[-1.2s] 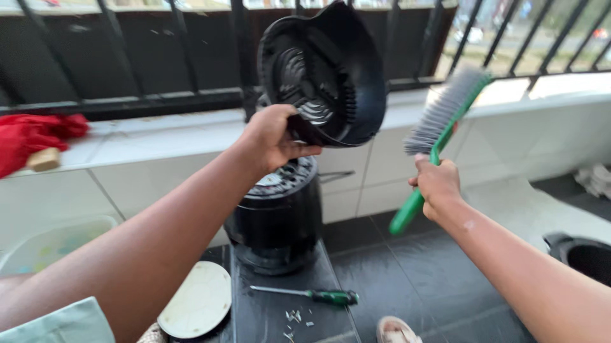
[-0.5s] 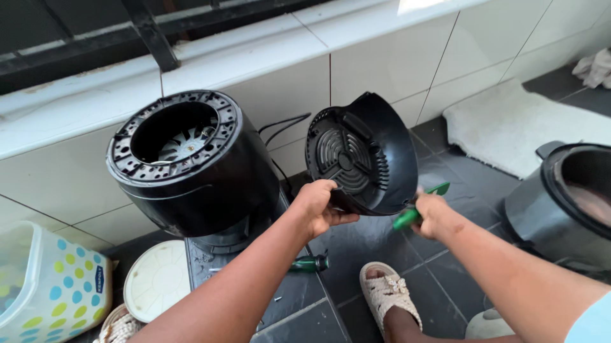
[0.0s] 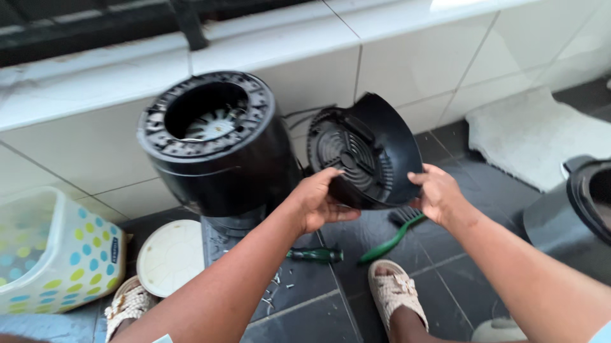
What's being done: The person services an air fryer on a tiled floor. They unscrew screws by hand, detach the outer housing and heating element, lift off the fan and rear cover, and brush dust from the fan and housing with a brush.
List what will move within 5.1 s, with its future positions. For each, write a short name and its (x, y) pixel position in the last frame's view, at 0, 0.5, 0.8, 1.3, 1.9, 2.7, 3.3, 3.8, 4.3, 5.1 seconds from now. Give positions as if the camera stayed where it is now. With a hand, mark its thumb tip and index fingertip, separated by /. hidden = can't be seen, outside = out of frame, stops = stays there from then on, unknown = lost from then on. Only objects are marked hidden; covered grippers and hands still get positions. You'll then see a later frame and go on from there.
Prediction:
black vented air fryer cover: (365, 152) (351, 46) outside (52, 8) (78, 142) (115, 204) (116, 209) (151, 179) (226, 177) (276, 192)
black air fryer body: (221, 152) (221, 152) (221, 152) (221, 152) (234, 154) (234, 146) (231, 141) (252, 88) (222, 62) (229, 82)
left hand: (339, 172)/(353, 188) (301, 60)/(320, 87) (181, 60)/(192, 54) (98, 100)/(102, 96) (116, 182)/(119, 178) (130, 229)/(134, 227) (131, 235)/(130, 232) (162, 213)/(163, 209) (231, 201)/(237, 196) (255, 217)/(253, 223)
right hand: (408, 173)/(405, 164) (417, 82)/(412, 69) (376, 15)/(343, 48) (311, 143)/(311, 126) (295, 191)/(308, 173) (280, 190)/(284, 182) (284, 191)/(283, 182) (309, 153)/(307, 143) (304, 137)/(304, 121) (305, 145)/(301, 136)

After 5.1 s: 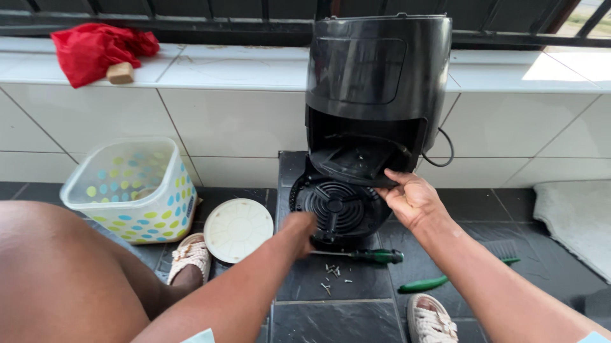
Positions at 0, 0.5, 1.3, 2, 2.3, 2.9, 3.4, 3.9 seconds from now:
black vented air fryer cover: (336, 206) (342, 206) (336, 202) (336, 202) (336, 202) (336, 202) (335, 194) (340, 180)
black air fryer body: (377, 100) (382, 102) (353, 101) (328, 117) (279, 134) (258, 136) (254, 144) (265, 144)
left hand: (312, 222)/(307, 227) (313, 212)/(317, 218) (323, 148)/(271, 143) (300, 146)/(252, 90) (261, 152)/(202, 116) (231, 168)/(188, 167) (231, 179)/(196, 181) (245, 176)/(221, 177)
right hand: (389, 170)/(385, 161) (393, 176)/(391, 168) (381, 170)/(378, 161) (381, 158)/(380, 151) (334, 123)/(333, 132) (349, 116)/(349, 118) (367, 203)/(370, 211) (393, 192)/(394, 202)

